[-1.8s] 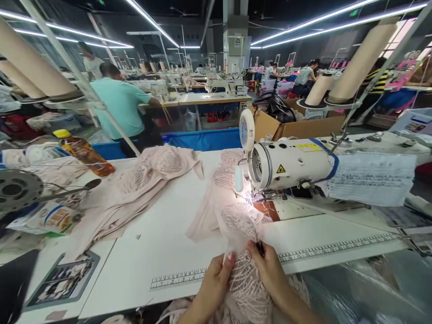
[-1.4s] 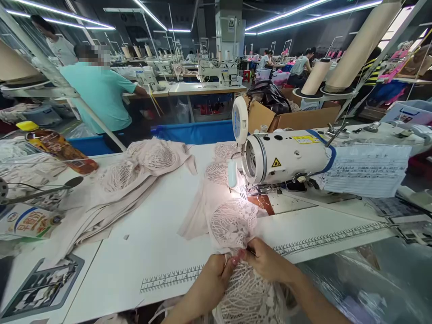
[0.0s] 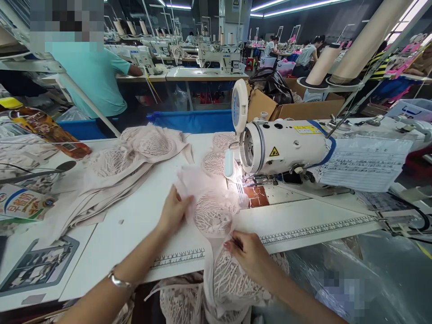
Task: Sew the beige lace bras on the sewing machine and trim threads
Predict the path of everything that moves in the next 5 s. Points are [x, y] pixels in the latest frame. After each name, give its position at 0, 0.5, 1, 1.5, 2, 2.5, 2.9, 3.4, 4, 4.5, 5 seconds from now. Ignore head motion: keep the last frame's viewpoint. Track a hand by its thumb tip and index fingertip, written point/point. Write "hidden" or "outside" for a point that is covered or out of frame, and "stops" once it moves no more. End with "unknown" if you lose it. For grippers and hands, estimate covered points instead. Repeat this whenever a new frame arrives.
beige lace bra: [221, 241] [264, 233] [260, 227] [262, 233] stops
small black thread snips: [237, 242] [270, 217] [260, 205] [253, 195] [247, 197] [249, 200] stops
left hand: [196, 193]/[189, 181] [254, 229]/[256, 209] [253, 221]/[250, 201] [251, 213]/[247, 195] [249, 208]/[245, 200] [248, 209]/[244, 197] [248, 208]/[245, 197] [248, 208]/[246, 195] [247, 208]/[246, 195] [247, 207]/[245, 191] [246, 210]/[245, 199]
right hand: [226, 241]/[234, 255] [268, 220]/[278, 227] [252, 186]/[249, 190] [252, 194]/[253, 197] [250, 191]/[246, 194] [252, 194]/[244, 190] [253, 195]/[244, 189] [253, 197]/[244, 191] [253, 195]/[244, 191] [255, 197]/[244, 189] [257, 198]/[245, 189]

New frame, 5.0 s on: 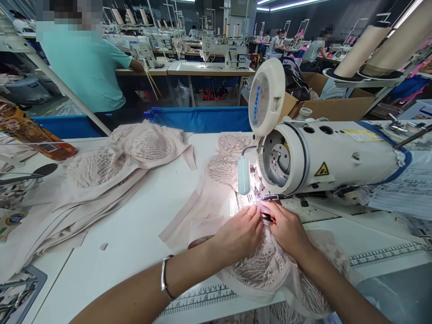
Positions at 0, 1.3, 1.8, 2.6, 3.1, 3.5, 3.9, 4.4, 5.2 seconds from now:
beige lace bra: [280, 263] [273, 248] [268, 253] [265, 235] [264, 234] [265, 232] [265, 230] [266, 229] [261, 220]
small black thread snips: [268, 218] [268, 211] [286, 246] [274, 220] [275, 220] [275, 219] [283, 216] [287, 231] [277, 216]
left hand: [262, 232]/[260, 217] [258, 226]/[251, 217] [260, 233]/[255, 230] [266, 232]/[253, 230] [261, 230]/[256, 220] [263, 234]/[256, 218] [265, 235]/[255, 218] [267, 237]/[253, 221] [262, 224]/[253, 207]
right hand: [274, 216]/[260, 203] [271, 209]/[259, 205] [277, 239]/[289, 253] [280, 220]/[260, 203] [280, 217]/[260, 206] [277, 214]/[258, 206] [280, 215]/[271, 205] [295, 223]/[269, 217] [281, 212]/[259, 203]

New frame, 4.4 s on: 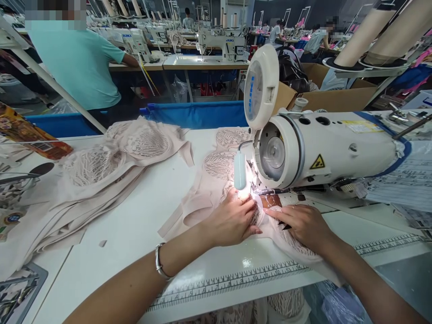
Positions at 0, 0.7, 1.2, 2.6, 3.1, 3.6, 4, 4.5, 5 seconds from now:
beige lace bra: [263, 223] [259, 214] [258, 208] [262, 212] stops
beige lace bra: [219, 164] [219, 164] [219, 157] [12, 155] outside outside hidden hidden hidden
small black thread snips: [284, 225] [275, 210] [290, 229] [232, 213] [276, 298] outside outside outside outside
left hand: [264, 231]/[251, 215] [259, 219]/[251, 202] [218, 158]/[209, 152] unknown
right hand: [293, 217]/[267, 211] [279, 207]/[257, 198] [294, 219]/[282, 213] [220, 201]/[214, 221] [247, 308]/[270, 312] unknown

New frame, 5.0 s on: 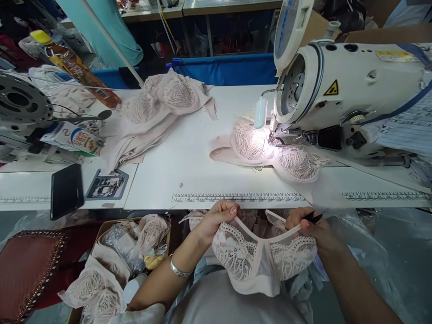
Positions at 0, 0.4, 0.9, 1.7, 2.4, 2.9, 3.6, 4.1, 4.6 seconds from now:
beige lace bra: [263, 256] [266, 255] [270, 254] [268, 255] [303, 267] [307, 232] [292, 232] [303, 222] [288, 218]
small black thread snips: [313, 218] [314, 218] [314, 219] [297, 212] [354, 251] [333, 239] [319, 231] [338, 228] [352, 239]
left hand: [238, 211]/[221, 219] [240, 210]/[222, 219] [242, 210]/[223, 218] [245, 208]/[230, 221] [272, 242]/[255, 243] [301, 238]/[304, 233] [274, 252]/[273, 248] [270, 228]/[277, 222] unknown
right hand: [301, 220]/[302, 237] [301, 222]/[300, 237] [300, 219]/[306, 235] [286, 209]/[293, 227] [350, 256]/[349, 270] [322, 214]/[322, 224] [308, 228]/[311, 235] [323, 214]/[320, 219] [350, 227]/[337, 233]

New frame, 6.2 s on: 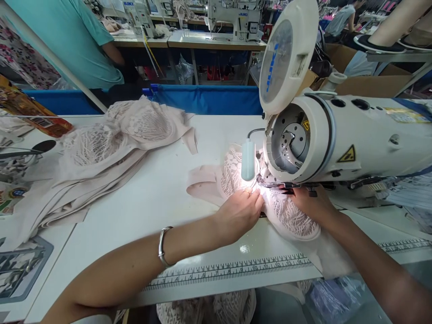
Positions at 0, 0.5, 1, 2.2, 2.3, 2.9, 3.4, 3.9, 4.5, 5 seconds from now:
beige lace bra: [265, 198] [263, 198] [259, 196] [262, 202] [262, 202] [254, 202] [250, 205] [251, 207] [243, 200] [240, 192]
small black thread snips: hidden [281, 204] [277, 205] [281, 207] [281, 207] [277, 206] [276, 209] [283, 212] stops
left hand: [250, 206]/[254, 207] [247, 199]/[254, 198] [247, 189]/[254, 193] [250, 210]/[260, 195] [249, 209]/[261, 194] [246, 191]/[256, 189] [249, 184]/[252, 189] [250, 207]/[254, 212] [256, 196]/[254, 198] [257, 233]/[268, 241]
right hand: [288, 187]/[281, 183] [288, 200]/[262, 191] [283, 201]/[262, 190] [291, 203]/[264, 191] [291, 203]/[264, 190] [282, 201]/[263, 190] [282, 200]/[263, 191] [291, 205]/[269, 203] [286, 203]/[262, 199] [285, 204]/[263, 197]

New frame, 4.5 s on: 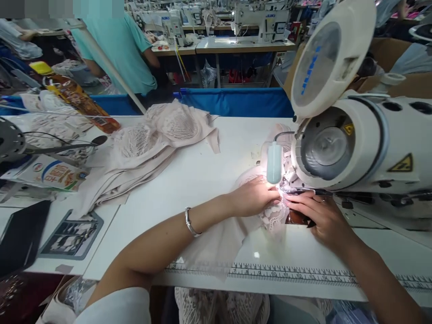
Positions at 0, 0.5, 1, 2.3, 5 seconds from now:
beige lace bra: [263, 202] [261, 195] [264, 193] [257, 190] [248, 160]
left hand: [278, 200]/[275, 202] [278, 238]/[290, 248] [277, 204]/[272, 209] [279, 210]/[274, 192] [263, 177]/[274, 176]

